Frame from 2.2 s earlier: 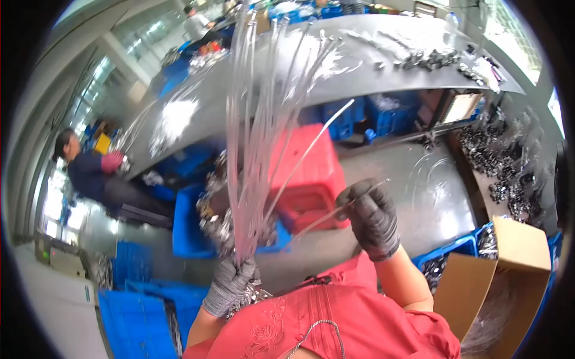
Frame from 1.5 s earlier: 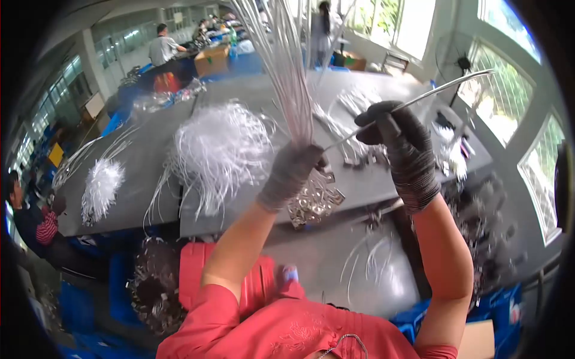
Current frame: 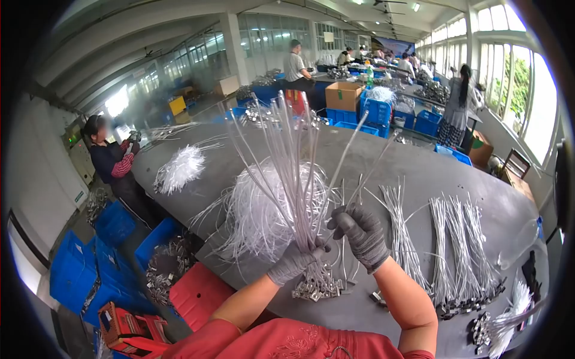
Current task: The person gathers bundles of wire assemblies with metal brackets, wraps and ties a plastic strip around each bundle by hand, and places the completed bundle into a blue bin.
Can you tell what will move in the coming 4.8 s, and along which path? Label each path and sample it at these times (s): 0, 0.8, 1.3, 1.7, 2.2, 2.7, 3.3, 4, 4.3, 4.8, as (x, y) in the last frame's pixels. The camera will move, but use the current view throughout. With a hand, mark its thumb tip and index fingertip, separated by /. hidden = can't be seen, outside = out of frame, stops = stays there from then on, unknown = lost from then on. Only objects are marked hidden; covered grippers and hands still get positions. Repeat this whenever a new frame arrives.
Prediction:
bundle of wires with metal brackets: (304, 224) (308, 230) (309, 229) (310, 230) (307, 233) (274, 230) (304, 232) (308, 234) (299, 224) (298, 220)
left hand: (322, 252)/(324, 244) (323, 259)/(327, 258) (324, 259)/(328, 256) (323, 259)/(326, 253) (326, 259)/(328, 252) (305, 248)/(307, 243) (328, 250)/(331, 237) (334, 251)/(333, 252) (322, 235)/(321, 238) (321, 233)/(321, 236)
right hand: (342, 215)/(335, 216) (336, 234)/(336, 229) (334, 232)/(338, 231) (334, 236)/(338, 233) (332, 236)/(332, 233) (347, 220)/(346, 213) (338, 225)/(336, 221) (347, 238)/(348, 224) (334, 280)/(336, 268) (332, 288)/(330, 279)

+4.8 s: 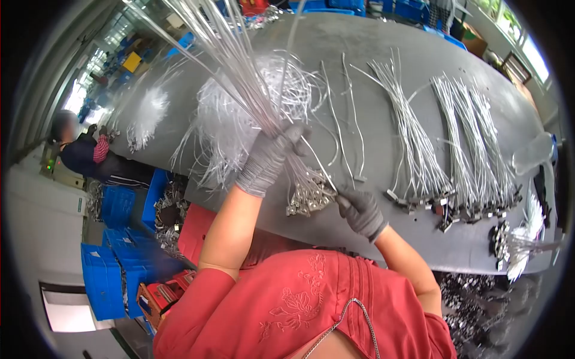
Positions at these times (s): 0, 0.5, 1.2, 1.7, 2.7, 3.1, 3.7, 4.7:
bundle of wires with metal brackets: (265, 117) (258, 118) (276, 121) (338, 128) (288, 117) (281, 120) (269, 104) (271, 102)
left hand: (302, 128)/(304, 131) (292, 122)/(298, 123) (309, 146)/(311, 143) (333, 162)/(333, 154) (292, 160)/(304, 144) (306, 168)/(314, 152) (317, 175)/(329, 168) (310, 173)/(324, 161)
right hand: (336, 198)/(332, 185) (390, 165)/(353, 162) (337, 204)/(329, 197) (328, 199)/(321, 198) (312, 184)/(313, 175) (279, 198)/(273, 78) (197, 95)/(204, 72) (208, 98)/(214, 53)

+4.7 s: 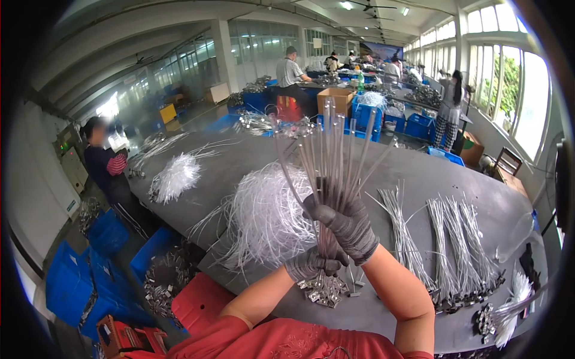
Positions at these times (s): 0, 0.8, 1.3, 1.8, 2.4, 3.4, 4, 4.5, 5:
bundle of wires with metal brackets: (332, 220) (332, 221) (329, 228) (270, 236) (266, 241) (329, 237) (329, 255) stops
pair of wires with metal brackets: (316, 228) (316, 228) (316, 228) (316, 228) (366, 225) (408, 170) (351, 192) (306, 194) (324, 196)
left hand: (339, 267)/(346, 262) (340, 267)/(346, 263) (344, 259)/(346, 252) (313, 252)/(313, 249) (303, 249)/(306, 249) (344, 215)/(335, 203) (355, 187)/(367, 193) (327, 142)/(332, 129) (352, 169)/(366, 162)
right hand: (317, 212)/(316, 184) (319, 214)/(319, 184) (325, 222)/(317, 184) (379, 281)/(380, 274) (360, 276)/(370, 266) (376, 290)/(378, 286) (351, 291)/(351, 289) (356, 311)/(356, 311) (357, 303)/(356, 304)

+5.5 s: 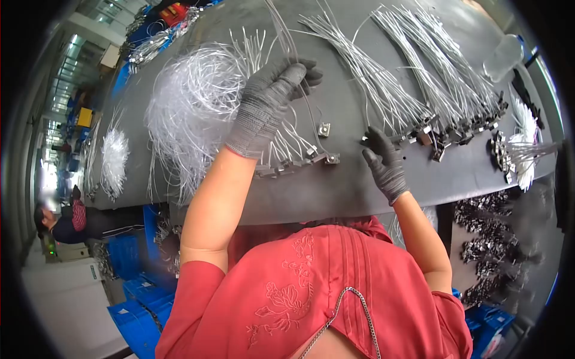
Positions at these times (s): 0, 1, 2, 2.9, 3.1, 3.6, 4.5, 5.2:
pair of wires with metal brackets: (299, 76) (315, 91) (301, 63) (298, 45) (296, 43) (294, 56) (278, 42) (264, 35)
left hand: (300, 69)/(309, 66) (319, 94)/(325, 92) (323, 103)/(327, 101) (317, 133)/(327, 123) (318, 137)/(329, 126) (331, 145)/(338, 126) unknown
right hand: (364, 153)/(371, 129) (359, 171)/(363, 147) (337, 147)/(338, 144) (322, 168)/(326, 155) (322, 167)/(327, 153) (322, 171)/(327, 156) (322, 163)/(317, 156) (320, 158)/(316, 141)

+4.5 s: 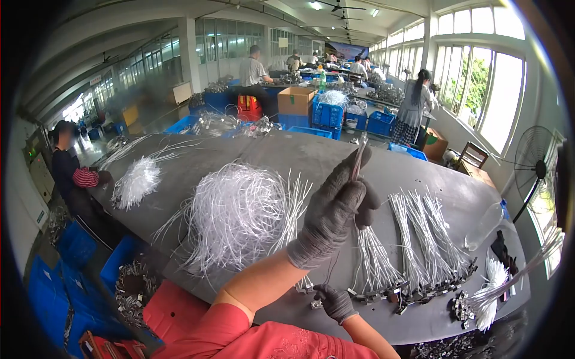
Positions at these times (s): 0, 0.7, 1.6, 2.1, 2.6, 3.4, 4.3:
bundle of wires with metal brackets: (290, 229) (290, 229) (290, 229) (290, 229) (289, 242) (298, 241) (291, 253)
pair of wires with metal brackets: (344, 229) (339, 221) (348, 218) (313, 235) (302, 240) hidden hidden
left hand: (360, 183)/(364, 155) (353, 179)/(359, 157) (315, 196)/(321, 174) (273, 244)/(270, 245) (288, 241)/(282, 244) (298, 257)/(299, 252) (293, 271)/(295, 265)
right hand: (318, 293)/(317, 288) (319, 290)/(320, 279) (315, 276)/(310, 272) (306, 245)/(304, 249) (297, 247)/(294, 252) (305, 265)/(303, 260) (312, 271)/(309, 267)

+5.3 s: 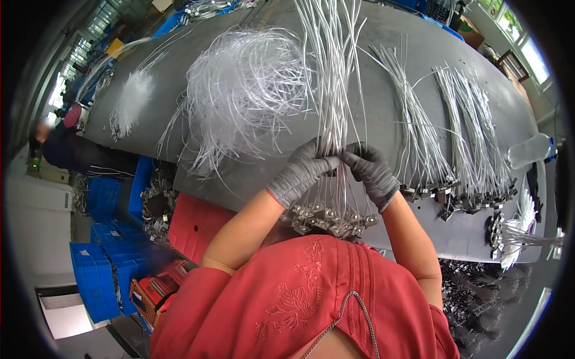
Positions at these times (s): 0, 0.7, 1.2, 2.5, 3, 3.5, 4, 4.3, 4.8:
bundle of wires with metal brackets: (333, 135) (338, 135) (341, 136) (343, 135) (343, 134) (345, 132) (349, 132) stops
left hand: (336, 161)/(339, 149) (341, 163)/(340, 148) (339, 166)/(342, 157) (338, 160)/(333, 146) (332, 161)/(334, 158) (333, 163)/(331, 152) (334, 161)/(330, 156) stops
right hand: (344, 157)/(343, 153) (342, 159)/(340, 153) (349, 156)/(345, 153) (340, 152)/(338, 145) (342, 152)/(339, 146) (341, 152)/(336, 151) (344, 149)/(340, 150) (344, 145)/(340, 143) (346, 144)/(342, 139)

